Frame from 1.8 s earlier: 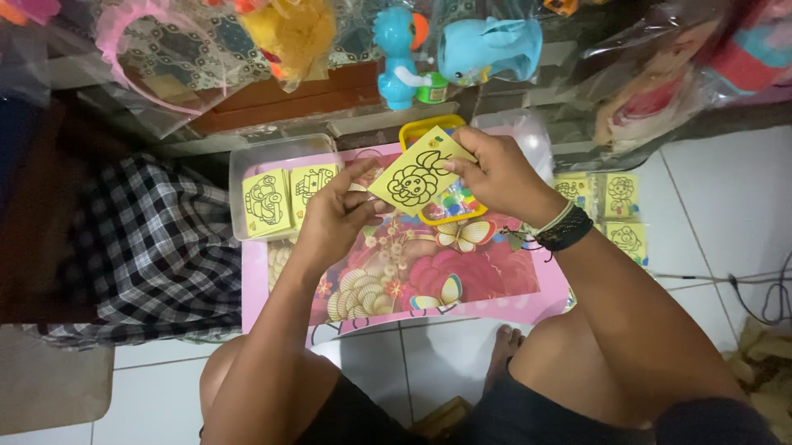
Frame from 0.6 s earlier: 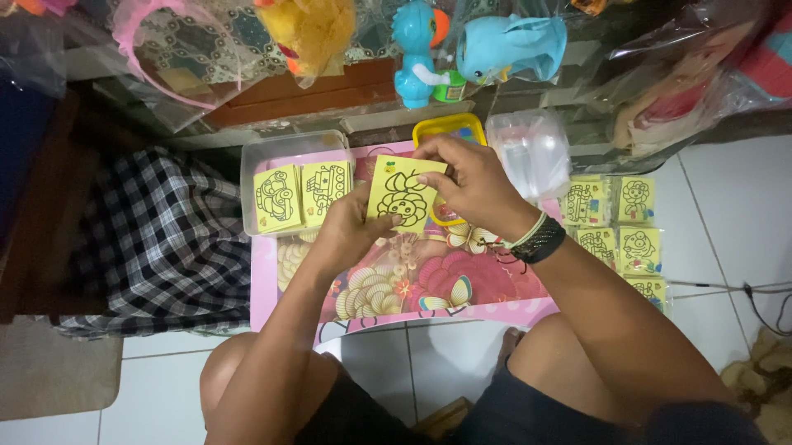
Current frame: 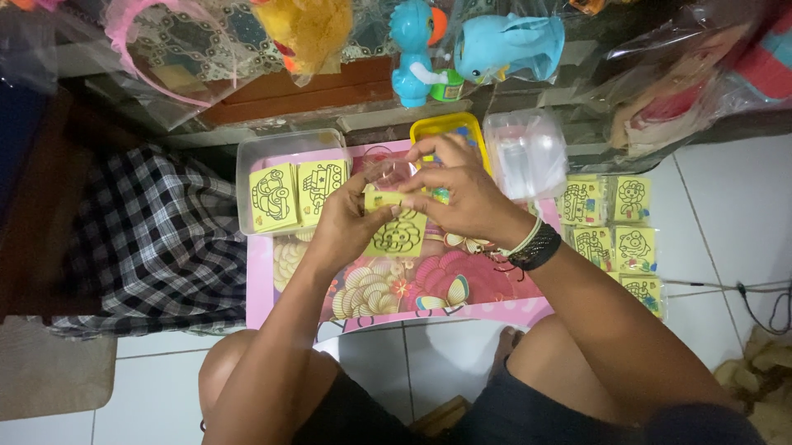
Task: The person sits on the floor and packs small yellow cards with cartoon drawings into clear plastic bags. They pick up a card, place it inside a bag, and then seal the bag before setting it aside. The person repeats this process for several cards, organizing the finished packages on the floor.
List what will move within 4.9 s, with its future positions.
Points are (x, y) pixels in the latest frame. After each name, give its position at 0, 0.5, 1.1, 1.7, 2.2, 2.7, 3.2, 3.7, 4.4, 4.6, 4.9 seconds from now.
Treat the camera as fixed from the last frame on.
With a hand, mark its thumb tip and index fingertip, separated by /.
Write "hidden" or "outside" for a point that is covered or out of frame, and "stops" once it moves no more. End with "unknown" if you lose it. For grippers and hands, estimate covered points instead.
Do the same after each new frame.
yellow card with flower drawing: (396, 225) (395, 232) (399, 236) (376, 230) (366, 230) (376, 239) (387, 240) stops
clear plastic bag: (396, 213) (395, 219) (399, 223) (376, 218) (366, 217) (376, 227) (388, 228) stops
small multicolored packet: hidden hidden hidden hidden (445, 178) (439, 149) (419, 179) (422, 170) (418, 193) (409, 205) (406, 217)
left hand: (402, 207)/(395, 165) (392, 213)/(367, 141) (401, 219)/(402, 192) (374, 213)/(372, 187) (364, 213)/(361, 186) (380, 221)/(382, 197) (389, 228)/(392, 208) stops
right hand: (404, 201)/(407, 192) (414, 206)/(415, 196) (412, 204)/(412, 200) (432, 199)/(431, 177) (447, 181)/(444, 179) (448, 150)/(450, 138) (417, 180)/(419, 171) (423, 169)/(426, 162) (401, 205)/(402, 189) (407, 206)/(406, 201) (411, 203)/(407, 202)

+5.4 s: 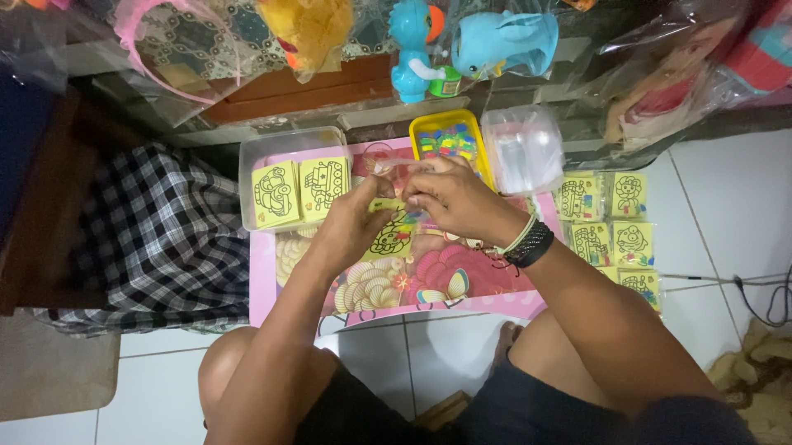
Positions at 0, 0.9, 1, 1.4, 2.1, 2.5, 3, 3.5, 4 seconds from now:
yellow card with flower drawing: (391, 229) (401, 228) (391, 225) (335, 202) (317, 212) (320, 212) (373, 225) (405, 233) (394, 232)
clear plastic bag: (394, 215) (400, 216) (389, 210) (331, 188) (314, 198) (317, 198) (376, 211) (407, 220) (395, 221)
small multicolored packet: (410, 222) (420, 223) (408, 219) (351, 196) (334, 206) (337, 206) (391, 222) (422, 231) (413, 228)
thin wooden stick: hidden hidden hidden hidden hidden (377, 146) (419, 167) (415, 182) (395, 200)
left hand: (389, 217)/(391, 195) (388, 213)/(390, 198) (376, 208)/(382, 195) (311, 192)/(314, 176) (298, 200)/(299, 185) (304, 198)/(305, 184) (363, 206)/(371, 196) (395, 218)/(403, 211) (387, 216)/(394, 212)
right hand: (410, 200)/(410, 204) (414, 192)/(412, 193) (425, 172)/(417, 170) (428, 162)/(422, 157) (373, 162)/(369, 165) (382, 149)/(377, 145) (432, 152)/(432, 146) (430, 181)/(430, 177) (404, 198)/(402, 196)

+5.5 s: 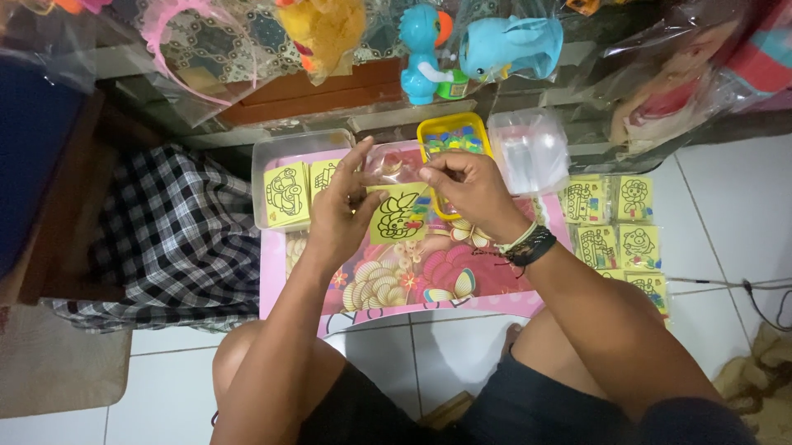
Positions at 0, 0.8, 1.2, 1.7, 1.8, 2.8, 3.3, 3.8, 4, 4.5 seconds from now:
left hand: (380, 194)/(367, 140) (388, 189)/(390, 185) (375, 180)/(383, 191) (374, 180)/(341, 136) (368, 177)/(337, 136) (356, 180)/(331, 143) (391, 199)/(389, 171) (384, 200)/(384, 180) (387, 200)/(385, 184) (382, 189)/(364, 200)
right hand: (421, 174)/(420, 177) (422, 175)/(420, 171) (419, 178)/(421, 180) (416, 179)/(418, 187) (413, 182)/(416, 191) (413, 182)/(412, 163) (416, 184)/(413, 166) (416, 189)/(413, 178) (419, 186)/(416, 180) (421, 174)/(420, 172)

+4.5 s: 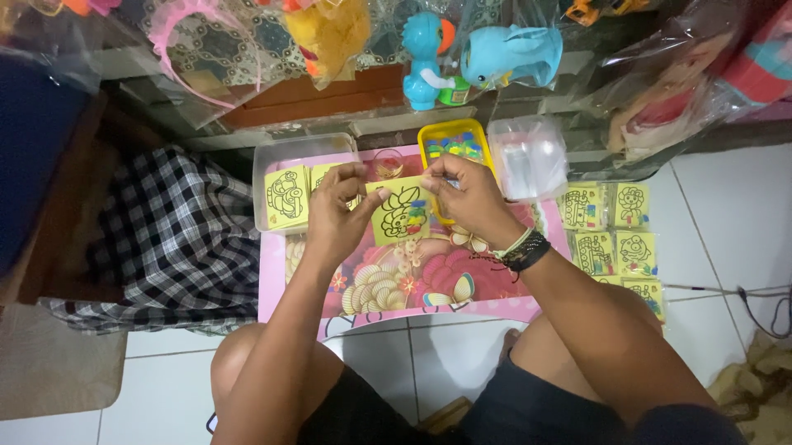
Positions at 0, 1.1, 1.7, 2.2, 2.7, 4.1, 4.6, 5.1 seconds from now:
yellow card with flower drawing: (398, 210) (396, 191) (401, 182) (494, 149) (732, 209) (636, 253) stops
clear plastic bag: (398, 210) (396, 191) (401, 182) (494, 149) (732, 209) (636, 253) stops
small multicolored packet: (417, 216) (413, 200) (421, 191) (514, 164) (734, 226) (644, 259) stops
left hand: (384, 192)/(366, 202) (384, 199)/(377, 197) (382, 194)/(379, 191) (387, 185)/(389, 179) (437, 182)/(440, 187) (390, 183)/(389, 184) (393, 182)/(393, 182) (384, 188)/(383, 183)
right hand: (423, 178)/(422, 176) (421, 179)/(425, 175) (428, 171)/(431, 168) (525, 139)/(530, 137) (740, 205)/(740, 213) (649, 260)/(653, 255) (632, 311)/(654, 343) (639, 302)/(668, 317)

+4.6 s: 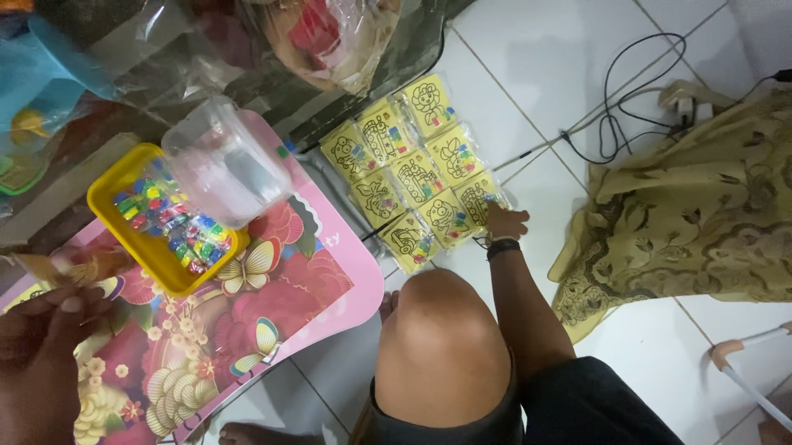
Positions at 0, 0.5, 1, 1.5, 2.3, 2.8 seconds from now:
left hand: (74, 298)/(80, 294) (50, 325)/(50, 318) outside outside outside outside
right hand: (490, 201)/(521, 216) (492, 187)/(522, 186) (198, 146)/(208, 128) (256, 161)/(254, 157) (222, 167)/(227, 153) (226, 185)/(234, 173)

